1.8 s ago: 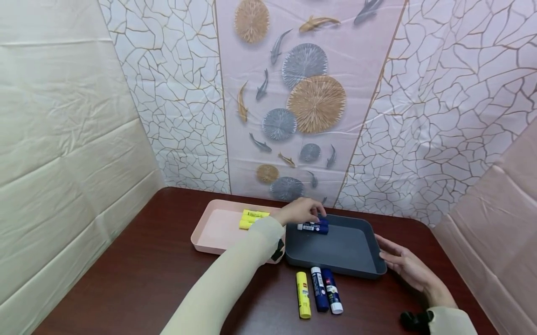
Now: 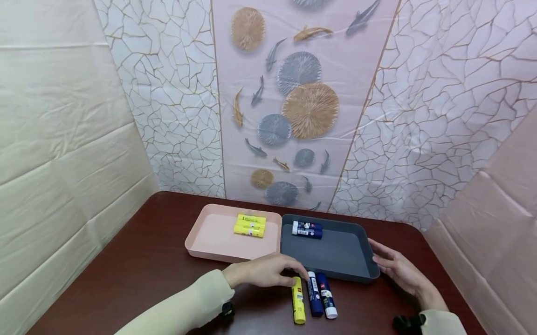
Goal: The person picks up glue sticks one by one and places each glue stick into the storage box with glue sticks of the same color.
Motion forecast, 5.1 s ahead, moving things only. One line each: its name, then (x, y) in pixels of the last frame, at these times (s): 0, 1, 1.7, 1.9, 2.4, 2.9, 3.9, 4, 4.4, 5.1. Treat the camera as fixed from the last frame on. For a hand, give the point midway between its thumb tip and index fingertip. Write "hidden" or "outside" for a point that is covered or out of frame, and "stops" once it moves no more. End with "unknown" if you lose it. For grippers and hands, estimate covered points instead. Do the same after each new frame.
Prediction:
yellow glue stick: (298, 301) (298, 300) (296, 304) (295, 304) (293, 300) (293, 299) (281, 258) (278, 252) (267, 239) (255, 230)
left hand: (308, 278) (307, 293) (303, 300) (301, 301) (301, 300) (301, 297) (289, 258) (285, 253) (273, 241) (263, 229)

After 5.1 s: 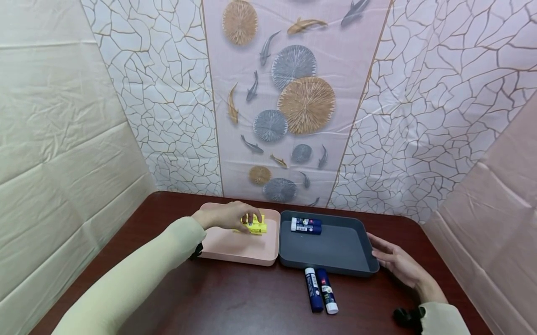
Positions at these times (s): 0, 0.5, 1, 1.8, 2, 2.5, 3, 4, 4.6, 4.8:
yellow glue stick: (253, 228) (250, 231) (250, 235) (248, 235) (248, 236) (246, 239) (244, 254) stops
left hand: (261, 227) (256, 230) (255, 232) (255, 231) (256, 232) (258, 233) (276, 233) (316, 275) (326, 287) (325, 287)

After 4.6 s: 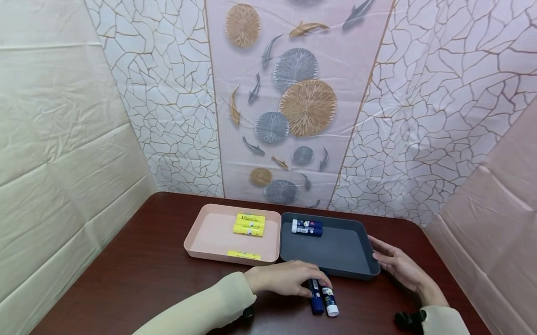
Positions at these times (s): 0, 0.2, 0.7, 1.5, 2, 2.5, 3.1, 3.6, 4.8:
blue glue stick: (315, 295) (315, 295) (308, 297) (302, 296) (303, 293) (305, 278) (308, 256) (311, 242) (309, 230)
left hand: (327, 289) (326, 290) (316, 293) (311, 296) (312, 292) (315, 279) (317, 256) (320, 242) (321, 229)

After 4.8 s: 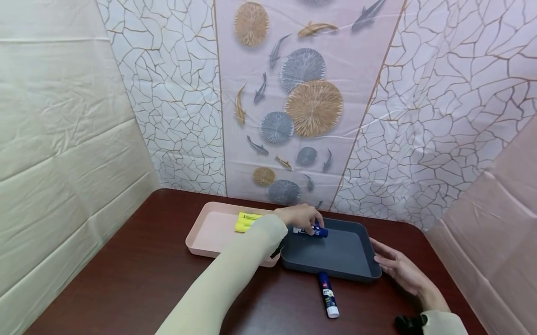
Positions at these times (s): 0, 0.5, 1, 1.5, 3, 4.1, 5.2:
left hand: (323, 230) (322, 234) (320, 237) (319, 235) (336, 248) (342, 293) (337, 304)

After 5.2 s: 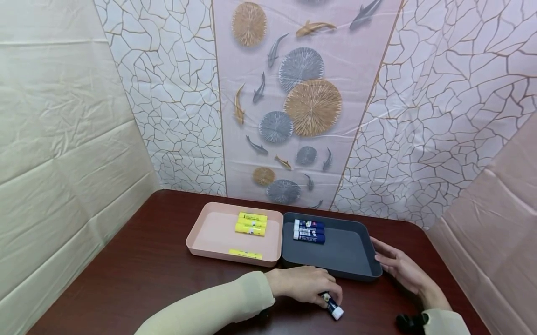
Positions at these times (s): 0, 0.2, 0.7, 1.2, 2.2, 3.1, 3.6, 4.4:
blue glue stick: (328, 301) (327, 300) (325, 300) (331, 288) (327, 244) (314, 240) (315, 239) (312, 245)
left hand: (337, 304) (338, 303) (336, 300) (341, 289) (338, 244) (329, 241) (329, 238) (324, 244)

